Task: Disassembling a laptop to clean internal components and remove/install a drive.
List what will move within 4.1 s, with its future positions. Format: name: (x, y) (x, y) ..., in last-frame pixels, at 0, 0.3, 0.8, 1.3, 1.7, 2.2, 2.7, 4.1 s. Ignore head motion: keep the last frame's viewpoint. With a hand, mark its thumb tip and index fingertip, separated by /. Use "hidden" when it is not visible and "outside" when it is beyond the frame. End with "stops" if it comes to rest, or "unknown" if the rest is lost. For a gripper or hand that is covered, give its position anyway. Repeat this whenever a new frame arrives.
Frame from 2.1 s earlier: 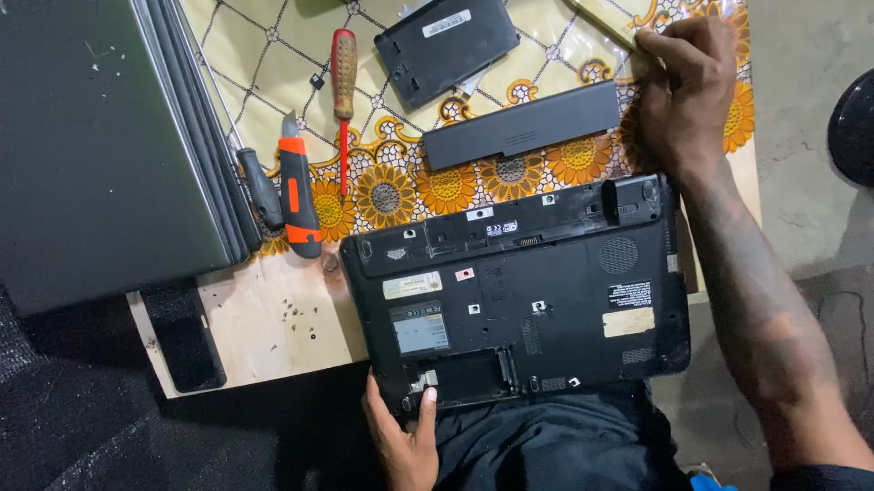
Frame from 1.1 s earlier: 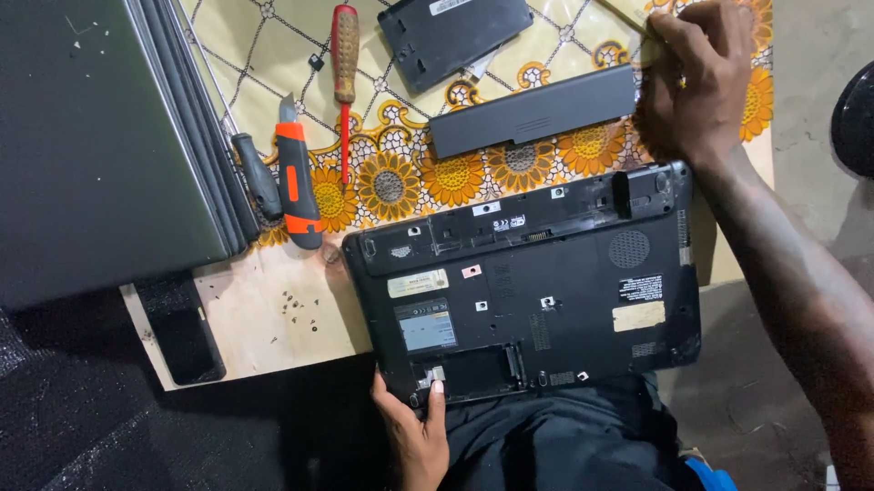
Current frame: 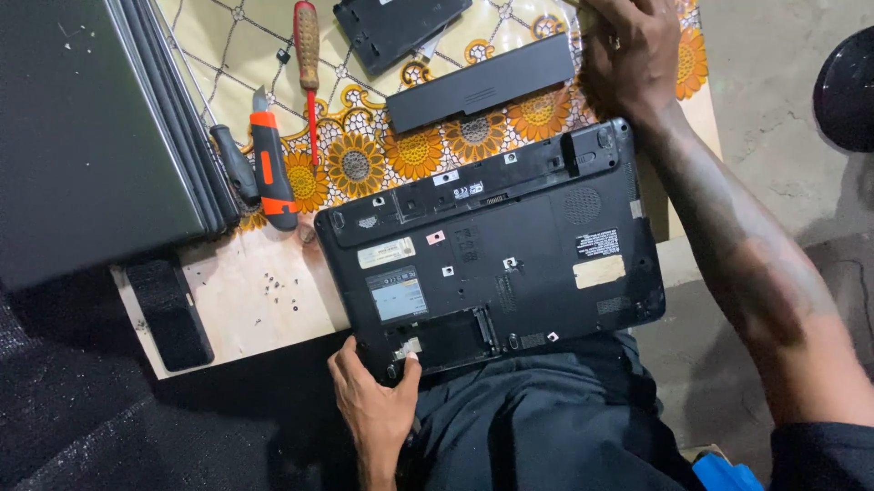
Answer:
memory bay cover: (501, 233) (501, 233) (497, 237) (495, 236) (506, 212) (586, 189) (512, 254) (415, 270)
long wooden-handled brush: (620, 39) (620, 39) (620, 39) (620, 39) (620, 39) (620, 39) (620, 39) outside
left hand: (409, 358)/(353, 338) (411, 357)/(351, 335) (480, 319)/(418, 277) (489, 319)/(422, 274) (488, 317)/(423, 274) (465, 313)/(429, 277) (484, 308)/(465, 270) (421, 315)/(397, 283)
right hand: (598, 13)/outside (608, 16)/(612, 22) (508, 269)/(490, 215) (513, 268)/(475, 236) (536, 215)/(520, 209) (602, 192)/(583, 176) (532, 273)/(527, 233) (631, 45)/(650, 22)

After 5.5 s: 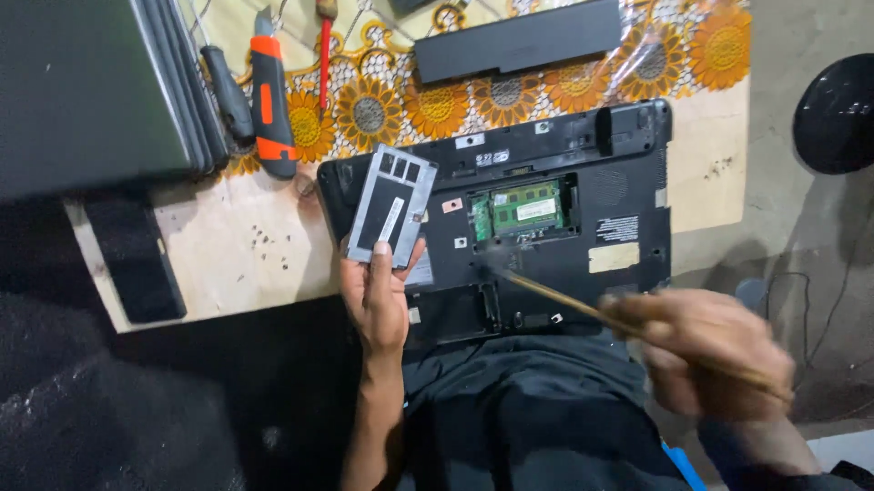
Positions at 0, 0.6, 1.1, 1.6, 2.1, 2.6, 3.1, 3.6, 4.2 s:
memory bay cover: (392, 207) (387, 207) (386, 210) (430, 236) (462, 252) (454, 252) (401, 140) outside outside
long wooden-handled brush: (631, 329) (618, 341) (565, 345) (620, 348) (701, 284) (672, 312) (706, 293) (702, 331) (740, 192)
left hand: (381, 249)/(364, 218) (380, 249)/(364, 215) (394, 256)/(372, 218) (430, 290)/(418, 250) (456, 304)/(450, 270) (442, 296)/(436, 272) (383, 186)/(371, 147) outside (420, 57)/outside
right hand: (640, 342)/(642, 329) (654, 342)/(625, 323) (589, 363)/(579, 334) (682, 347)/(655, 328) (751, 291)/(732, 287) (770, 363)/(748, 329) (815, 306)/(825, 301) (789, 338)/(795, 328) (840, 219)/(818, 218)

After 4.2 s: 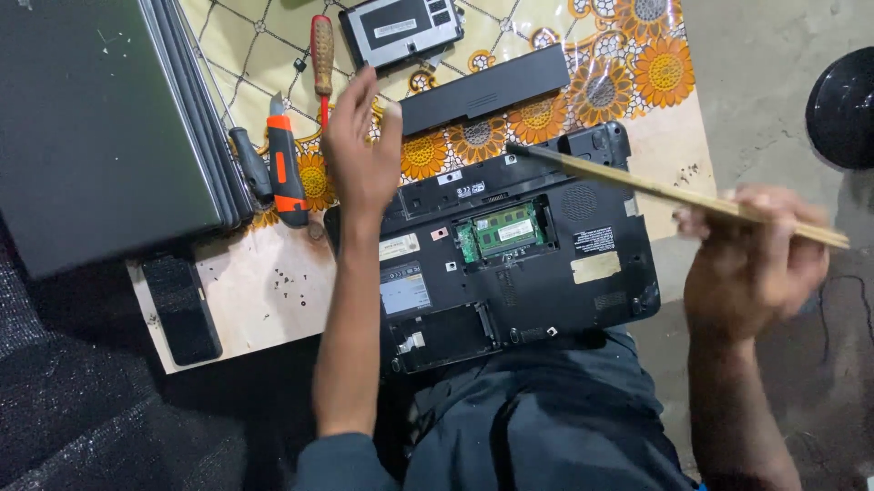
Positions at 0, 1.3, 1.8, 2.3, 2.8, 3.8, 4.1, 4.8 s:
long wooden-handled brush: (679, 195) (518, 127) stops
black upside-down laptop: (493, 248) (493, 248) (485, 250) (486, 253) (488, 255) (497, 232) (504, 229) (512, 228)
left hand: (395, 115)/(365, 73) (410, 334)/(356, 310) (411, 334)/(353, 305) (416, 337)/(358, 313) (430, 348)/(362, 326) (419, 350)/(364, 320) (434, 369)/(395, 339) (415, 367)/(381, 352)
right hand: (769, 209)/(755, 210) (647, 155)/(651, 139) (601, 288)/(650, 231) (614, 294)/(654, 263) (616, 293)/(663, 270) (613, 309)/(650, 253) (545, 329)/(553, 316) (454, 347)/(464, 347)

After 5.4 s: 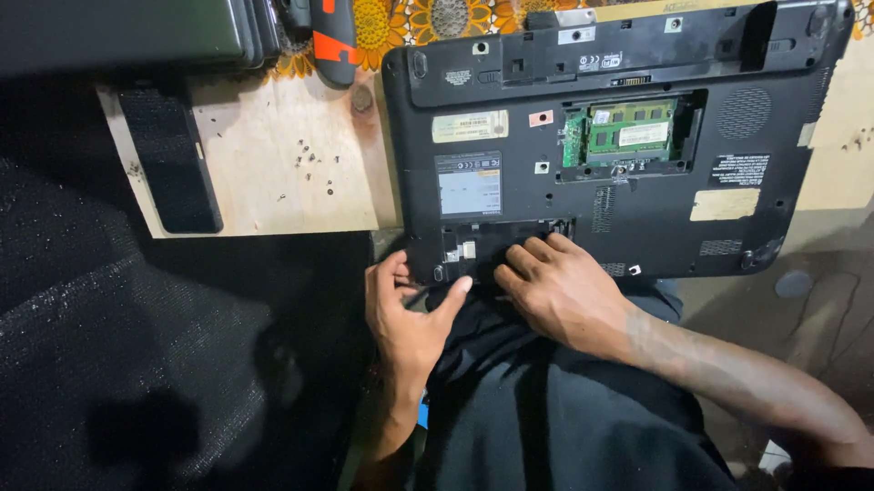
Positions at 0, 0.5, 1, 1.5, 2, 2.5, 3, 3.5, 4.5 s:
silver optical drive: hidden hidden (395, 164) (393, 159) (393, 165) (371, 164) (359, 164) (289, 179) (540, 271)
left hand: (465, 283)/(400, 253) (458, 255)/(403, 226) (403, 209)/(395, 191) (397, 208)/(395, 189) (390, 192)/(381, 166) (347, 197)/(337, 168) (333, 192)/(312, 163) (239, 213)/(214, 188) (481, 272)/(474, 227)
right hand: (507, 289)/(508, 281) (510, 284)/(509, 281) (511, 284)/(514, 283) (511, 284)/(511, 283) (510, 283)/(514, 284) (510, 288)/(510, 284) (512, 290)/(512, 283) (513, 292)/(518, 285) (646, 296)/(617, 258)

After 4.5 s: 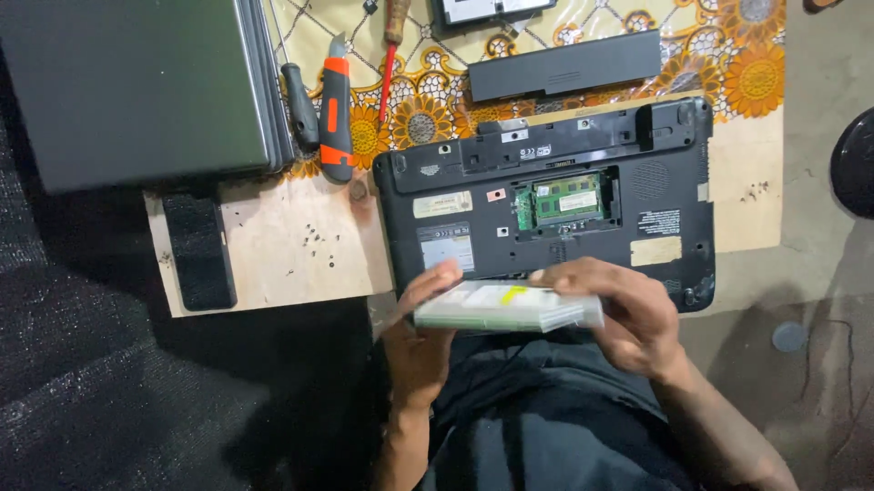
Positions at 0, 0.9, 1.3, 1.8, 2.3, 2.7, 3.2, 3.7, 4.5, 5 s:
long wooden-handled brush: (601, 109) (601, 109) (601, 109) (541, 118) (567, 117) (554, 127) (589, 324) (651, 290) (716, 400) (700, 357)
silver optical drive: (503, 306) (475, 275) (480, 281) (487, 295) (500, 331) (501, 342) (529, 344) (508, 289) (537, 295) (473, 304)
left hand: (456, 311)/(450, 278) (451, 309)/(436, 258) (455, 312)/(443, 263) (472, 327)/(466, 280) (459, 327)/(472, 296) (404, 319)/(449, 317) (446, 293)/(500, 297) (504, 300)/(495, 286) (533, 319)/(529, 307) (475, 314)/(458, 295)
right hand: (583, 314)/(558, 288) (596, 176)/(573, 160) (528, 111)/(539, 118) (531, 119)/(545, 115) (531, 112)/(544, 117) (562, 140)/(575, 131) (554, 310)/(547, 284) (640, 287)/(638, 250) (600, 360)/(554, 323) (705, 356)/(742, 286)

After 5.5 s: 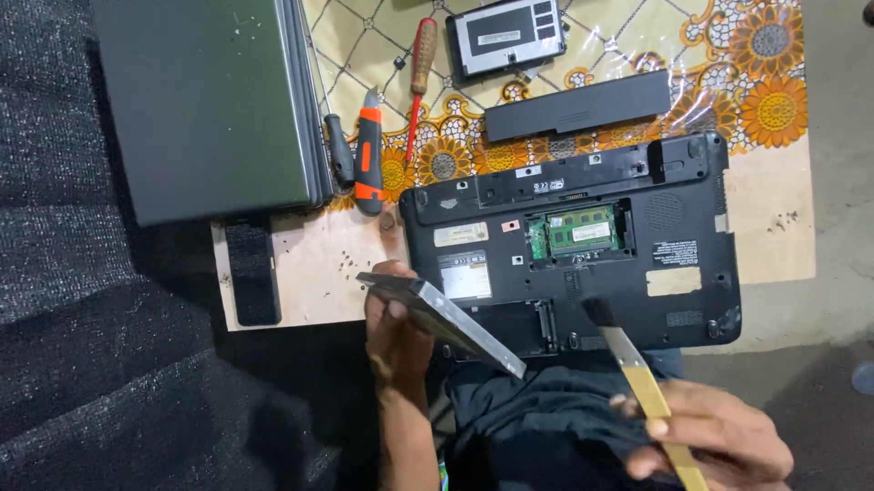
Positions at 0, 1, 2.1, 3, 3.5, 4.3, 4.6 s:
long wooden-handled brush: (653, 402) (710, 434) (709, 375) (695, 404) (738, 369) (827, 437) (859, 424)
silver optical drive: (444, 322) (449, 316) (483, 338) (433, 313) (446, 279) outside (645, 19)
left hand: (401, 305)/(402, 269) (407, 294)/(413, 272) (432, 360)/(499, 259) (374, 343)/(424, 241) (384, 281)/(410, 243) (624, 30)/(552, 36) (627, 44)/(596, 43)
right hand: (645, 465)/(647, 424) (664, 437)/(631, 408) (629, 345)/(614, 335) (629, 394)/(610, 385) (692, 367)/(671, 356) (746, 415)/(725, 397) (832, 434)/(781, 399)

